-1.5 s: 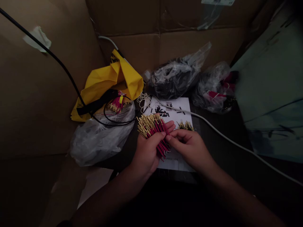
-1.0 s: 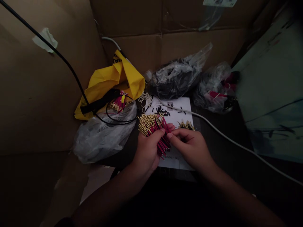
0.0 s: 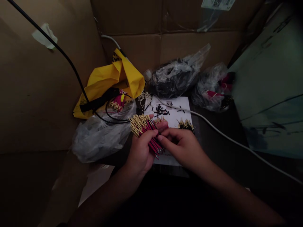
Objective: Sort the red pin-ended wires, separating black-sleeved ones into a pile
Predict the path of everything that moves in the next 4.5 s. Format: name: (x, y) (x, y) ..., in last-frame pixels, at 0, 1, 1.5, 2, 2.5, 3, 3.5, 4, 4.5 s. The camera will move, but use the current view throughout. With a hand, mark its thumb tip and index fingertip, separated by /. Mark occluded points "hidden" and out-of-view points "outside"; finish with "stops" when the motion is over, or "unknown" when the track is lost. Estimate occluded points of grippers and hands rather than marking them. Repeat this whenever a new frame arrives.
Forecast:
bundle of red and black pin-ended wires: (146, 131) (148, 130) (150, 129) (131, 126) (140, 128) (148, 130) (150, 132) (147, 129) (147, 130)
black pin-ended wire: hidden (160, 127) (165, 128) (170, 133) (191, 130) hidden hidden hidden hidden
black pin-ended wire: hidden hidden hidden hidden hidden hidden hidden (163, 128) (188, 130)
left hand: (158, 130)/(149, 113) (159, 125)/(150, 112) (159, 123)/(151, 110) (141, 122)/(133, 109) (152, 126)/(145, 113) (161, 130)/(155, 115) (162, 132)/(156, 115) (159, 129)/(152, 113) (160, 131)/(154, 114)
right hand: (159, 138)/(158, 142) (165, 137)/(164, 140) (166, 139)/(169, 144) (171, 136)/(173, 143) (192, 138)/(198, 146) (198, 139)/(206, 146) (162, 140)/(162, 147) (167, 138)/(168, 145) (191, 139)/(191, 148)

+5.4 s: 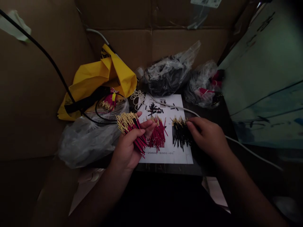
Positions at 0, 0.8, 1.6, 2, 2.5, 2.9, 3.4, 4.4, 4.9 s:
bundle of red and black pin-ended wires: (131, 130) (138, 130) (143, 126) (141, 127) (126, 128) (139, 129) (145, 128) (149, 130) (147, 132)
red pin-ended wire: hidden hidden (155, 127) (155, 131) (163, 131) hidden hidden hidden hidden
black pin-ended wire: hidden hidden hidden hidden (138, 126) (149, 125) (158, 123) (188, 127) hidden
left hand: (145, 129)/(138, 112) (151, 131)/(144, 110) (155, 123)/(150, 115) (153, 123)/(150, 117) (137, 125)/(130, 114) (152, 125)/(150, 117) (155, 123)/(150, 114) (161, 129)/(153, 113) (159, 132)/(152, 115)
right hand: (188, 124)/(187, 124) (151, 136)/(151, 142) (161, 132)/(160, 136) (158, 137)/(158, 141) (168, 136)/(172, 141) (156, 135)/(156, 137) (165, 133)/(162, 136) (190, 130)/(192, 133) (163, 140)/(162, 146)

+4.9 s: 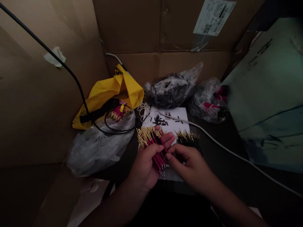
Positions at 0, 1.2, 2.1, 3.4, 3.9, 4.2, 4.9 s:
bundle of red and black pin-ended wires: (152, 145) (149, 146) (139, 145) (155, 144) (156, 144) (148, 141) (141, 143)
black pin-ended wire: hidden hidden hidden (167, 141) (183, 141) (193, 143) (196, 144)
red pin-ended wire: hidden hidden hidden hidden (184, 140) (196, 142) (199, 140)
left hand: (163, 146)/(157, 128) (162, 141)/(161, 134) (150, 143)/(144, 127) (168, 144)/(159, 126) (167, 141)/(165, 131) (159, 139)/(153, 125) (151, 142)/(145, 127)
right hand: (167, 155)/(166, 160) (166, 154)/(167, 161) (166, 147)/(168, 150) (169, 154)/(170, 158) (184, 149)/(187, 155) (196, 151)/(197, 157) (197, 147)/(201, 155)

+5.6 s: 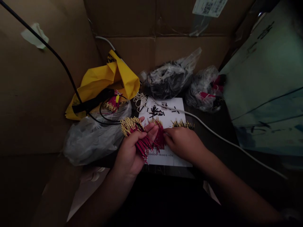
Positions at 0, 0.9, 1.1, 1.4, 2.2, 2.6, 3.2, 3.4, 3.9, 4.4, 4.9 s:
bundle of red and black pin-ended wires: (136, 135) (136, 132) (131, 131) (129, 130) (133, 132) (136, 132) (139, 134) (140, 134) (143, 129) (142, 131) (141, 131)
red pin-ended wire: hidden (148, 140) (151, 141) (162, 139) (161, 132) hidden hidden hidden hidden hidden hidden
black pin-ended wire: hidden hidden hidden hidden hidden (148, 137) (153, 134) (160, 137) (195, 135) hidden hidden
left hand: (146, 134)/(142, 119) (146, 128)/(139, 116) (142, 125)/(136, 113) (139, 125)/(134, 115) (143, 130)/(138, 116) (146, 131)/(139, 114) (150, 134)/(143, 117) (151, 133)/(143, 117) (152, 129)/(152, 117) (150, 130)/(149, 122) (147, 125)/(147, 120)
right hand: (167, 134)/(169, 139) (154, 148)/(155, 155) (156, 150)/(156, 157) (166, 145)/(166, 152) (164, 135)/(167, 137) (151, 148)/(151, 152) (157, 144)/(159, 151) (168, 150)/(169, 154) (199, 142)/(208, 149) (154, 150)/(163, 155) (158, 147)/(165, 156)

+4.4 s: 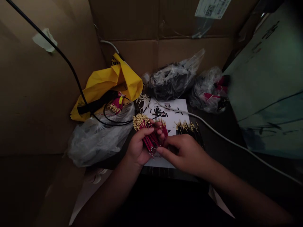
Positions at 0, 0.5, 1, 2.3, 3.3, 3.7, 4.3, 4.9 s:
red pin-ended wire: hidden (156, 137) (172, 124) hidden hidden hidden hidden hidden
left hand: (154, 130)/(153, 123) (151, 125)/(151, 121) (146, 123)/(146, 119) (154, 131)/(153, 120) (147, 117)/(153, 124) (150, 117)/(152, 122) (149, 115)/(150, 120) (146, 116)/(147, 121)
right hand: (159, 152)/(168, 156) (163, 149)/(170, 158) (176, 137)/(180, 146) (193, 138)/(195, 141) (157, 140)/(157, 143) (161, 148)/(165, 144) (162, 146)/(161, 149) (159, 144)/(157, 145)

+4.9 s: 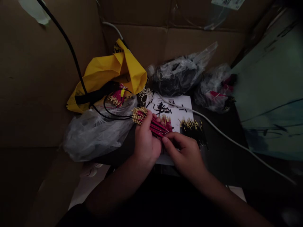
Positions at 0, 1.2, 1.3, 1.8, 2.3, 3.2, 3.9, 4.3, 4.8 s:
bundle of red and black pin-ended wires: (150, 123) (147, 122) (146, 122) (138, 120) (138, 119) (148, 124) (152, 126) stops
small bunch of red pin-ended wires: hidden (155, 131) (155, 133) (190, 134) (170, 131) hidden hidden hidden hidden
pair of red pin-ended wires: hidden hidden hidden hidden hidden hidden (159, 127) (183, 117) hidden
left hand: (153, 111)/(153, 116) (151, 111)/(151, 115) (150, 110)/(149, 114) (141, 110)/(141, 110) (141, 111)/(141, 110) (153, 115)/(157, 120) (145, 110)/(157, 117) (151, 110)/(156, 115) (159, 115)/(160, 117)
right hand: (164, 141)/(162, 141) (165, 138)/(163, 138) (167, 141)/(164, 142) (203, 144)/(201, 145) (170, 140)/(175, 142) (163, 137)/(163, 135) (166, 135)/(165, 140) (188, 130)/(188, 132) (169, 143)/(170, 142)

